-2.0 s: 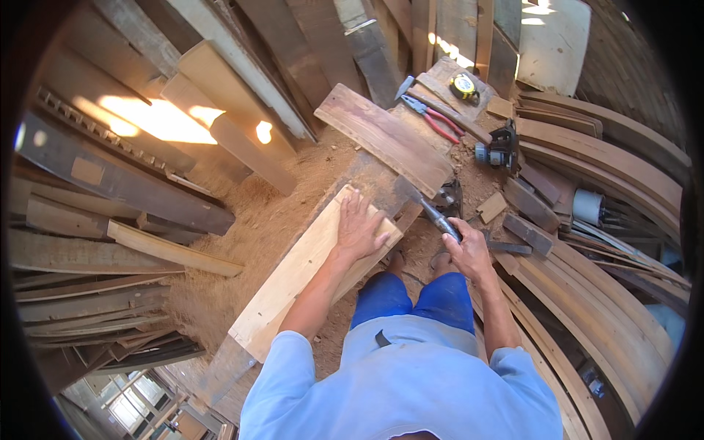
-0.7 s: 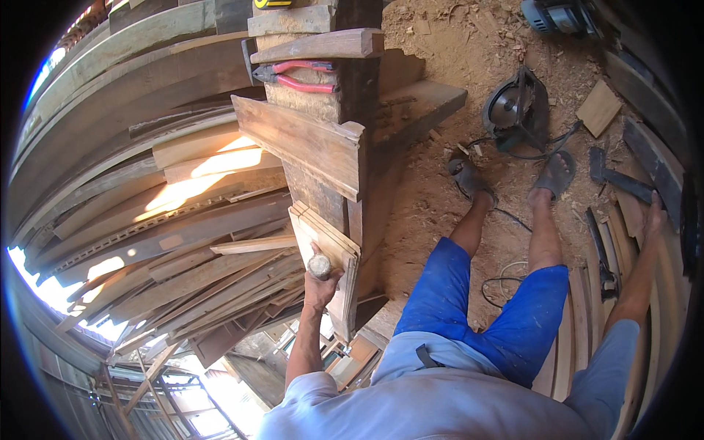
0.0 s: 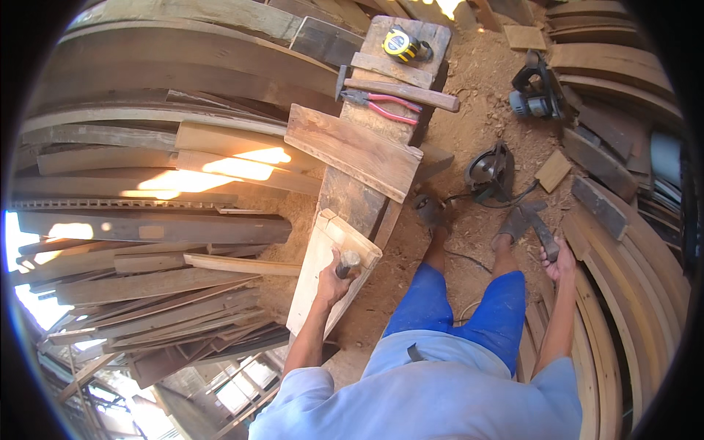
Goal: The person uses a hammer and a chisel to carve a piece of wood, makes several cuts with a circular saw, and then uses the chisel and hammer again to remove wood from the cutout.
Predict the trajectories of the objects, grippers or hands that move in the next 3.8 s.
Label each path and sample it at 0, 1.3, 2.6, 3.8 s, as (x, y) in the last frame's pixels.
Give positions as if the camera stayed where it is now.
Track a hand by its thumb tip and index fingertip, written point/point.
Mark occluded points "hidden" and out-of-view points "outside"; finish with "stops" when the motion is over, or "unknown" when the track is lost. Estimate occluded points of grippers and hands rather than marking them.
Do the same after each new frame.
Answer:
chisel with dark handle: (347, 264) (382, 184) (370, 201) (363, 209)
dark square-headed mallet: (538, 225) (511, 146) (414, 166) (379, 149)
pale notched wooden board: (328, 269) (328, 269) (328, 269) (331, 286)
left hand: (354, 270)/(340, 242) (398, 186)/(400, 174) (378, 205)/(380, 193) (344, 254)/(321, 248)
right hand: (556, 236)/(547, 242) (463, 143)/(470, 147) (404, 194)/(423, 182) (358, 177)/(373, 174)

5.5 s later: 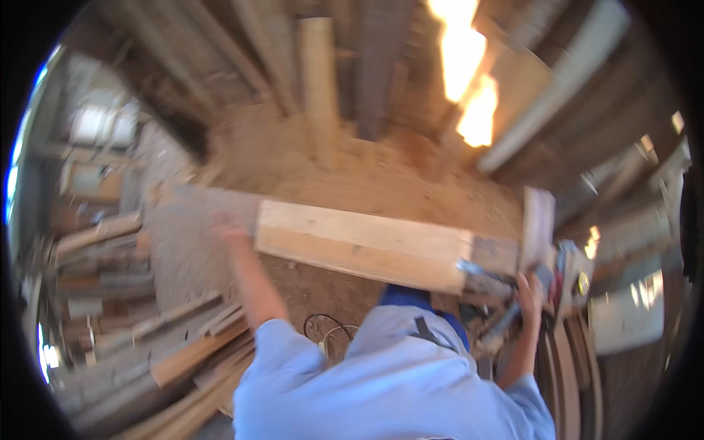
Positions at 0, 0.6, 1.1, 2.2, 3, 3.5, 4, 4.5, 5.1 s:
chisel with dark handle: (493, 277) (503, 254) (427, 247) (442, 275) (498, 257) (500, 265) (493, 261) (491, 256) (489, 266)
dark square-headed mallet: (536, 284) (549, 277) (528, 285) (529, 284) (557, 327) (549, 300) (552, 300) (561, 315) (538, 296)
left hand: (242, 213)/(237, 214) (484, 258)/(504, 248) (431, 260)/(444, 256) (449, 288)/(456, 286) (505, 270)/(508, 265) (505, 276)/(508, 270) (499, 270)/(503, 265) (501, 266)/(504, 260) (492, 274)/(497, 268)
right hand: (523, 276)/(525, 282) (523, 265)/(531, 258) (510, 298)/(523, 303) (507, 300)/(524, 301) (543, 322)/(545, 320) (532, 301)/(535, 300) (534, 296)/(536, 298) (545, 310)/(544, 310) (518, 300)/(522, 299)

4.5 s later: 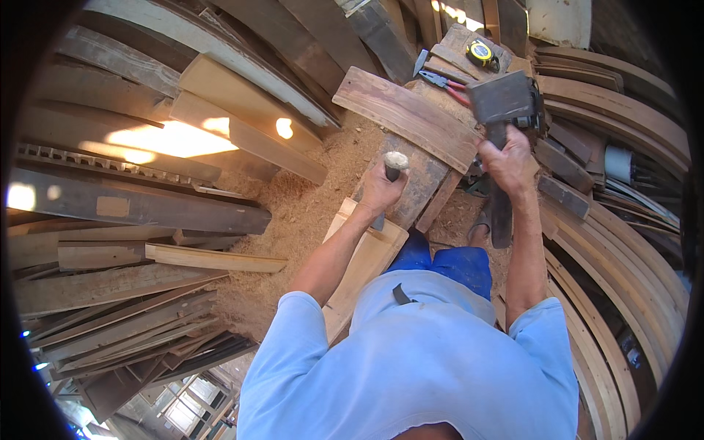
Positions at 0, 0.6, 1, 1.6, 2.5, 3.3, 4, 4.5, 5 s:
chisel with dark handle: (389, 181) (401, 187) (388, 188) (392, 196) (401, 200) (400, 216) (397, 210) (409, 218) (305, 221)
dark square-headed mallet: (499, 119) (462, 139) (467, 138) (459, 145) (459, 146) (431, 189) (458, 160) (445, 181) (445, 176)
left hand: (407, 172)/(402, 163) (413, 186)/(409, 175) (405, 182)/(399, 175) (408, 191)/(402, 181) (413, 198)/(408, 188) (416, 211)/(412, 200) (411, 208)/(407, 206) (418, 222)/(415, 209) (326, 220)/(316, 215)
right hand: (480, 144)/(482, 142) (452, 172)/(457, 163) (458, 168)/(463, 162) (457, 174)/(461, 161) (449, 180)/(457, 170) (448, 209)/(454, 197) (455, 194)/(462, 183) (453, 208)/(458, 198) (445, 206)/(449, 193)

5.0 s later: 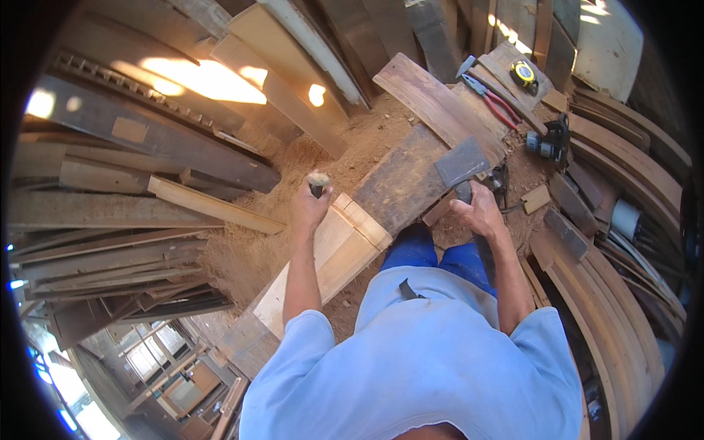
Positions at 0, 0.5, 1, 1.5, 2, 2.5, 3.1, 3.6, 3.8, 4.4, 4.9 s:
chisel with dark handle: (317, 187) (339, 200) (378, 182) (378, 193) (370, 185) (370, 188) (342, 192) (324, 270) (358, 285) (304, 230) (333, 192)
dark square-headed mallet: (463, 176) (478, 171) (526, 165) (429, 178) (438, 161) (412, 175) (415, 177) (447, 201) (458, 231) (409, 244) (443, 244)
left hand: (337, 191)/(328, 184) (352, 202)/(345, 196) (398, 178)/(393, 174) (399, 187)/(395, 184) (390, 184)/(388, 179) (388, 191)/(386, 185) (358, 187)/(353, 184) (342, 246)/(333, 236) (377, 263)/(368, 251) (319, 217)/(310, 219) (353, 187)/(342, 181)
right hand: (456, 204)/(463, 193) (463, 196)/(467, 191) (500, 177)/(506, 179) (435, 198)/(440, 193) (429, 190)/(438, 186) (419, 199)/(427, 191) (410, 205)/(420, 195) (438, 233)/(445, 224) (446, 260)/(455, 251) (378, 270)/(390, 263) (410, 262)/(419, 251)

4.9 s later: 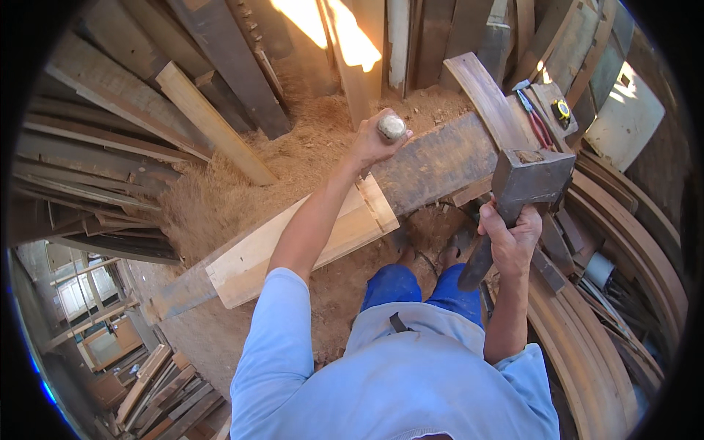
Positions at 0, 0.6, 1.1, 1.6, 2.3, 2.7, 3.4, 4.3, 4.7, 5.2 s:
chisel with dark handle: (385, 135) (395, 142) (387, 149) (373, 149) (314, 158) (316, 173) (312, 171) (330, 200) (311, 192) (334, 220)
dark square-headed mallet: (523, 192) (581, 178) (470, 147) (463, 155) (496, 151) (454, 141) (430, 135) (416, 177) (381, 185) (356, 207)
left hand: (411, 136)/(399, 128) (418, 146)/(414, 140) (410, 152)/(406, 145) (397, 148)/(391, 144) (335, 148)/(327, 148) (337, 164)/(329, 163) (332, 158)/(327, 156) (350, 189)/(345, 180) (335, 177)/(328, 169) (354, 200)/(349, 188)
right hand: (485, 206)/(492, 199) (558, 169)/(562, 168) (456, 161)/(461, 163) (441, 165)/(446, 172) (464, 163)/(468, 164) (402, 168)/(413, 158) (397, 184)/(406, 159) (378, 210)/(383, 192) (378, 219)/(386, 203) (377, 227)/(379, 212)

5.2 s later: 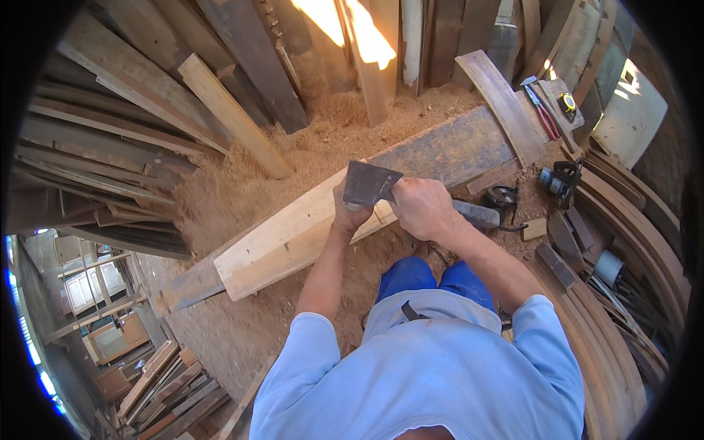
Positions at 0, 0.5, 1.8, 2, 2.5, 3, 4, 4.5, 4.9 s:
chisel with dark handle: (353, 203) (355, 205) (475, 262) (469, 270) (482, 278) (485, 306) (481, 309) hidden hidden
dark square-headed mallet: (376, 187) (415, 180) (475, 216) (479, 224) (497, 249) (501, 274) (491, 297) (486, 260) (484, 258)
pale notched wooden board: (303, 234) (303, 234) (303, 234) (303, 234) (303, 234) (318, 224) (301, 226) (310, 231) (310, 231)
left hand: (373, 184)/(368, 173) (373, 193)/(369, 180) (483, 263)/(493, 247) (465, 278)/(467, 251) (352, 170)/(339, 151) (345, 169)/(337, 160) (370, 212)/(349, 190) (363, 228)/(341, 202) (342, 175)/(337, 169)
right hand: (396, 206)/(398, 192) (399, 208)/(408, 199) (468, 238)/(463, 235) (471, 244)/(470, 237) (486, 259)/(484, 259) (488, 290)/(495, 285) (482, 301)/(485, 305) (487, 279)/(491, 277) (487, 273)/(486, 266)

